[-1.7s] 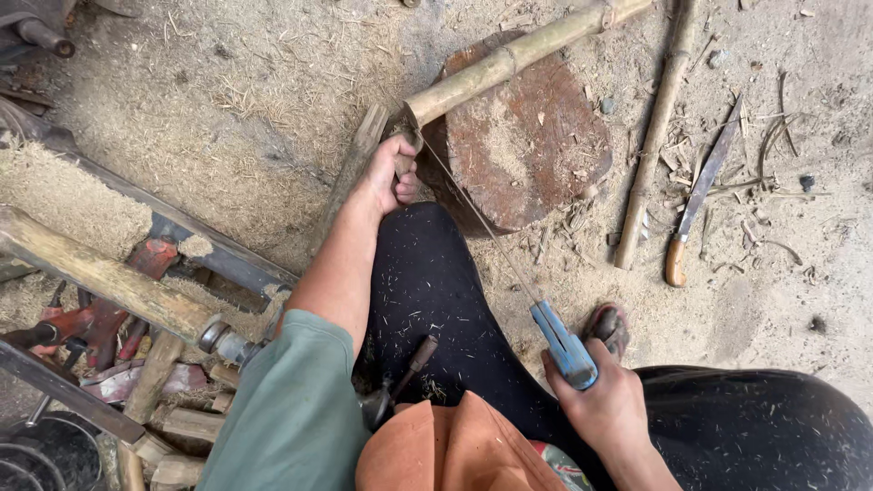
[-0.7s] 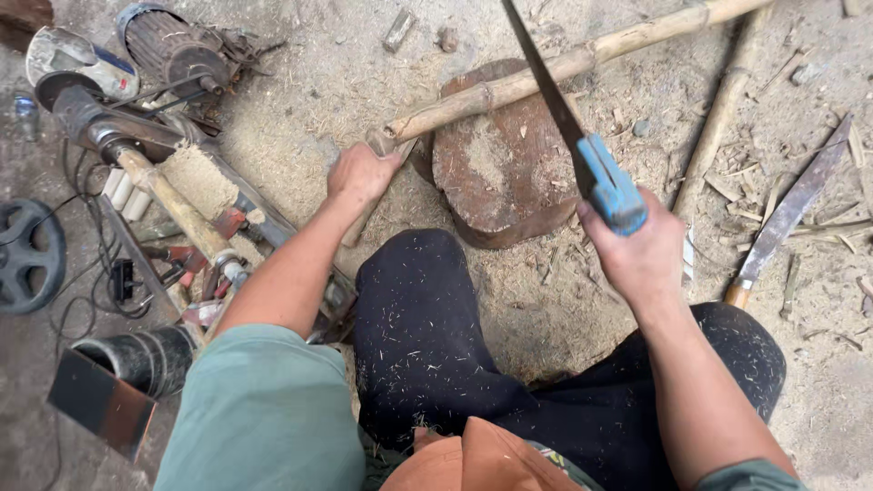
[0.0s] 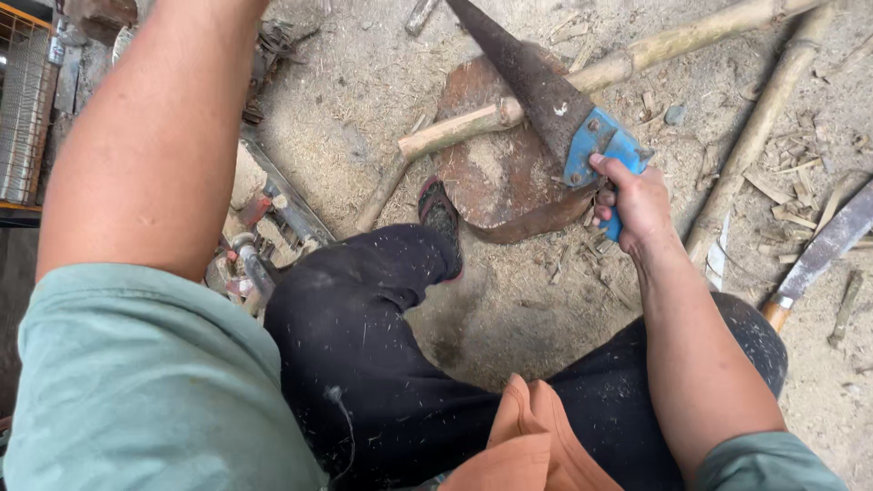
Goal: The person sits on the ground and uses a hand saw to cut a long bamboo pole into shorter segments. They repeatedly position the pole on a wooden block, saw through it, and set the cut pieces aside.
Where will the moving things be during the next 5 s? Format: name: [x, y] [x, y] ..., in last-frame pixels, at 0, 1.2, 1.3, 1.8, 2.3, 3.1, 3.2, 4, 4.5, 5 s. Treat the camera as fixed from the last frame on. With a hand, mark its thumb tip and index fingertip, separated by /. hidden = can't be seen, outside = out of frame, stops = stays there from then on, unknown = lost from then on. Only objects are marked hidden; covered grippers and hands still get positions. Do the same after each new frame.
hand saw with blue handle: [562, 116] [598, 71] [608, 63] [615, 78] [563, 58] [558, 48] [560, 54] [583, 89] [571, 88] [536, 102]
long bamboo pole: [617, 65] [617, 65] [617, 65] [583, 92] [596, 35] [597, 24] [602, 27] [570, 90] [636, 81] [624, 73]
short bamboo piece with whittled end: [387, 183] [401, 36] [470, 27] [520, 87] [412, 77] [411, 93] [414, 94] [441, 70] [447, 70] [464, 65]
left hand: [378, 21]/[364, 36] [416, 51]/[405, 41] [454, 57]/[451, 29] [472, 165]/[495, 114] [433, 139]/[418, 76] [413, 145]/[399, 75] [408, 142]/[402, 80] [421, 117]/[419, 56] [418, 109]/[425, 56] [422, 91]/[440, 48]
right hand: [597, 159]/[609, 173] [614, 109]/[623, 125] [618, 109]/[626, 121] [607, 116]/[616, 124] [574, 129]/[582, 141] [568, 114]/[580, 127] [571, 116]/[582, 129] [601, 146]/[613, 151] [586, 148]/[599, 150] [545, 174]/[555, 181]

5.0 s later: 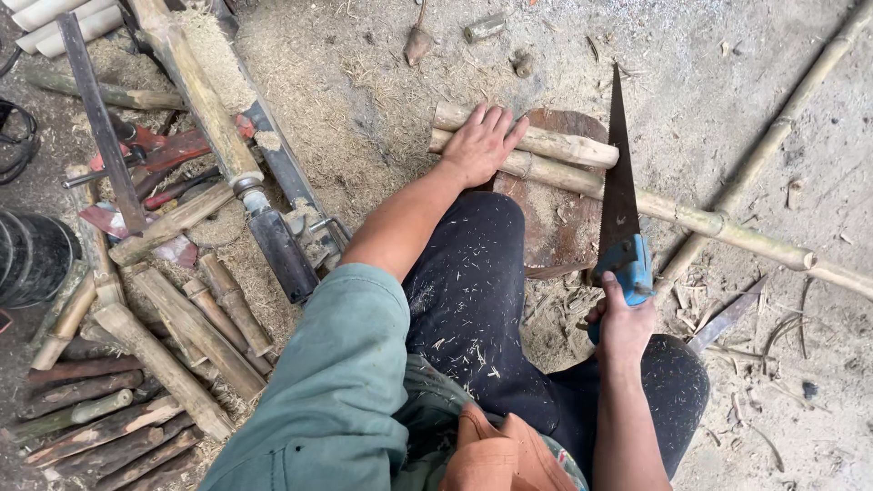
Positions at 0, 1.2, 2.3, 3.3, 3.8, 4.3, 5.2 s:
hand saw with blue handle: [621, 211] [597, 233] [572, 245] [553, 224] [559, 244] [552, 215] [554, 240]
long bamboo pole: [662, 209] [681, 217] [685, 191] [649, 195] [628, 176] [618, 176] [625, 172]
short bamboo piece with whittled end: [529, 138] [472, 126] [420, 99] stops
left hand: [489, 144]/[524, 116] [441, 170]/[477, 116] [464, 194]/[458, 192] [497, 206]/[498, 194] [500, 197]/[502, 190] [506, 196]/[507, 190] [497, 198]/[493, 194]
right hand: [608, 275]/[611, 283] [584, 306]/[586, 323] [570, 322]/[582, 328] [553, 291]/[564, 292] [560, 323]/[574, 324] [552, 290]/[563, 297] [560, 317]/[590, 311]

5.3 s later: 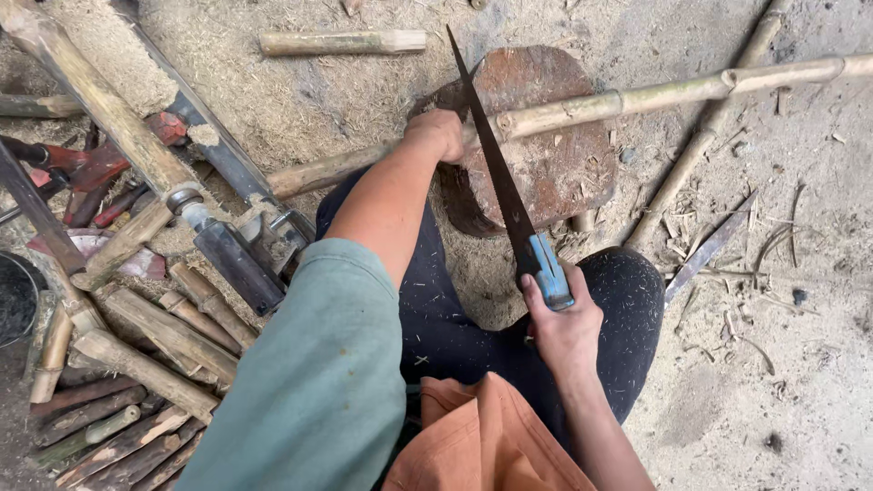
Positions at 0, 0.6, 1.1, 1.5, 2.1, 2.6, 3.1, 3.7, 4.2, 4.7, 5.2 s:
hand saw with blue handle: [510, 198] [503, 194] [524, 246] [512, 216] [532, 253] [534, 261] [532, 254] [509, 166] [508, 187] [508, 177] [513, 185]
right hand: [527, 283]/[550, 268] [521, 291]/[541, 280] [534, 322]/[552, 310] [525, 303]/[545, 295] [544, 326]/[563, 320] [547, 335]/[564, 327] [549, 336]/[566, 333] [529, 253]/[549, 257] [528, 267]/[545, 269] [530, 260]/[549, 257] [535, 265]/[557, 265]

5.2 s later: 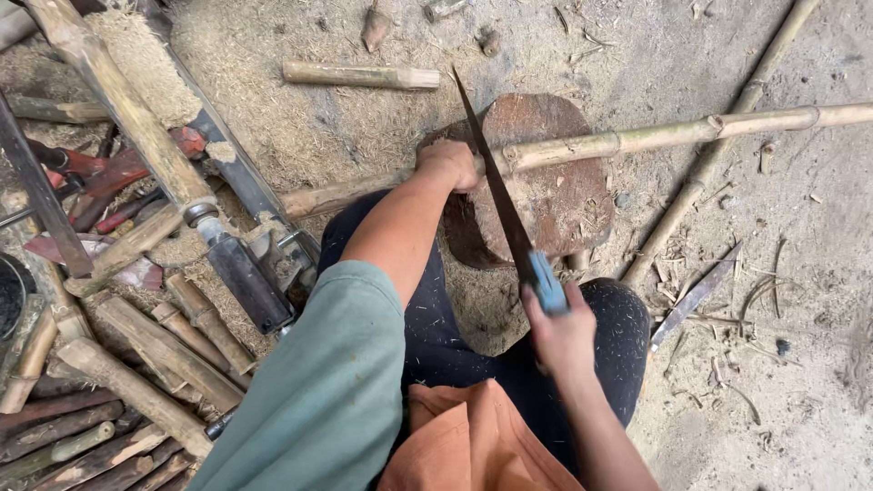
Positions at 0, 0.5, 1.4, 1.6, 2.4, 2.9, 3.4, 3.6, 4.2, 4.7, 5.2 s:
hand saw with blue handle: [510, 218] [509, 220] [529, 306] [492, 177] [536, 323] [524, 286] [524, 289] [514, 250] [492, 184] [498, 217] [507, 240]
long bamboo pole: [587, 146] [588, 140] [583, 144] [584, 145] [590, 143] [594, 133] [589, 138] [583, 147] [587, 144] [607, 144] [613, 143]
left hand: [465, 180]/[455, 170] [464, 172]/[458, 165] [464, 182]/[451, 173] [463, 172]/[450, 171] [451, 191]/[447, 188] [447, 185]/[446, 181] [449, 189]/[447, 185] [453, 192]/[449, 187] [450, 189]/[448, 184] [448, 192]/[444, 189] [446, 192]/[441, 190]
right hand: [527, 294]/[548, 296] [525, 306]/[542, 305] [547, 395]/[561, 398] [510, 263]/[528, 267] [549, 407]/[564, 408] [542, 374]/[557, 376] [542, 370]/[560, 366] [531, 327]/[547, 329] [511, 271]/[528, 276] [517, 302]/[532, 304] [521, 316]/[536, 312]

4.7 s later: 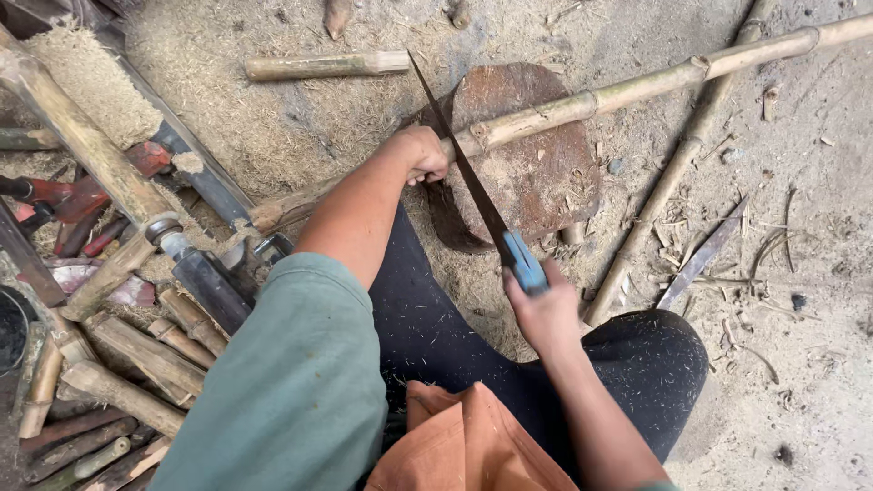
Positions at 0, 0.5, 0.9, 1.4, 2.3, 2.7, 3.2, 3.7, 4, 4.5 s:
hand saw with blue handle: [480, 198] [492, 220] [528, 312] [524, 293] [471, 181] [498, 251] [493, 252] [461, 153] [631, 154] [727, 159]
long bamboo pole: [573, 108] [580, 105] [574, 102] [589, 91] [590, 103] [589, 108] [582, 108] [729, 79] stops
short greenish bamboo segment: hidden hidden hidden hidden hidden hidden hidden [437, 143] [461, 63] [511, 37]
left hand: [432, 178]/[428, 175] [431, 178]/[427, 177] [430, 174]/[426, 173] [428, 174]/[425, 172] [423, 164]/[417, 164] [428, 178]/[423, 171] [424, 176]/[418, 168] [429, 164]/[418, 156] [472, 91]/[457, 56] [524, 73]/[559, 33]
right hand: [507, 282]/[525, 283] [513, 296]/[530, 290] [548, 388]/[563, 382] [539, 364]/[558, 354] [498, 267]/[516, 264] [519, 330]/[539, 322] [512, 328]/[531, 322] [484, 220]/[500, 223] [608, 239]/[616, 245] [687, 243]/[685, 251]

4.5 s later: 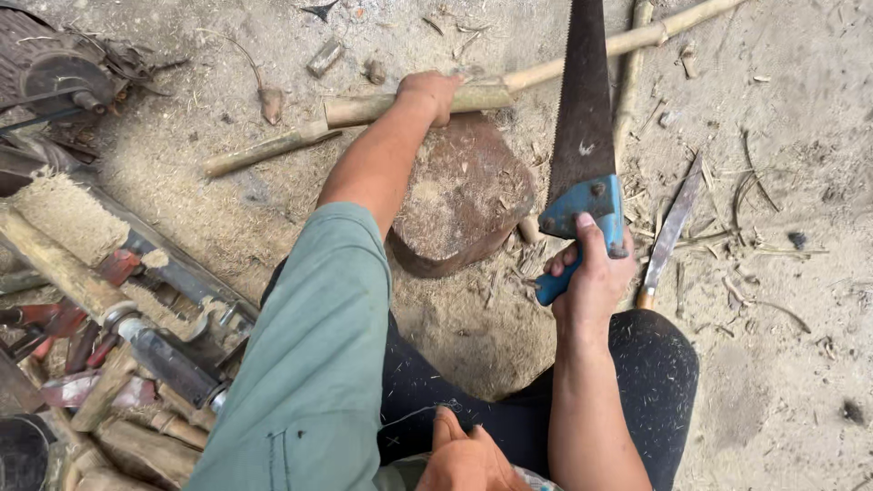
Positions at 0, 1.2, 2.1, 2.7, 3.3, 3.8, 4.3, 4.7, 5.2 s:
hand saw with blue handle: [584, 150] [478, 197] [543, 210] [541, 204] [465, 196] [491, 243] [486, 216] [456, 227] [423, 229]
long bamboo pole: [621, 44] [621, 44] [451, 183] [440, 182] [507, 154] [497, 153] [515, 165] [482, 170] [453, 173]
short greenish bamboo segment: [416, 104] [290, 178] [356, 194] [354, 190] [350, 188] [344, 187] [308, 194] [276, 227] [276, 227]
left hand: [435, 127]/[456, 87] [322, 195]/[325, 171] [400, 220]/[387, 152] [397, 210]/[378, 151] [399, 211]/[375, 152] [393, 217]/[368, 153] [367, 195]/[316, 150] [361, 232]/[349, 220] [370, 233]/[363, 206]
right hand: [580, 231]/[586, 239] [498, 254]/[524, 248] [589, 252]/[604, 256] [593, 248]/[606, 248] [497, 254]/[515, 251] [523, 301]/[545, 291] [507, 268]/[522, 269] [485, 284]/[503, 282] [452, 297]/[472, 277]

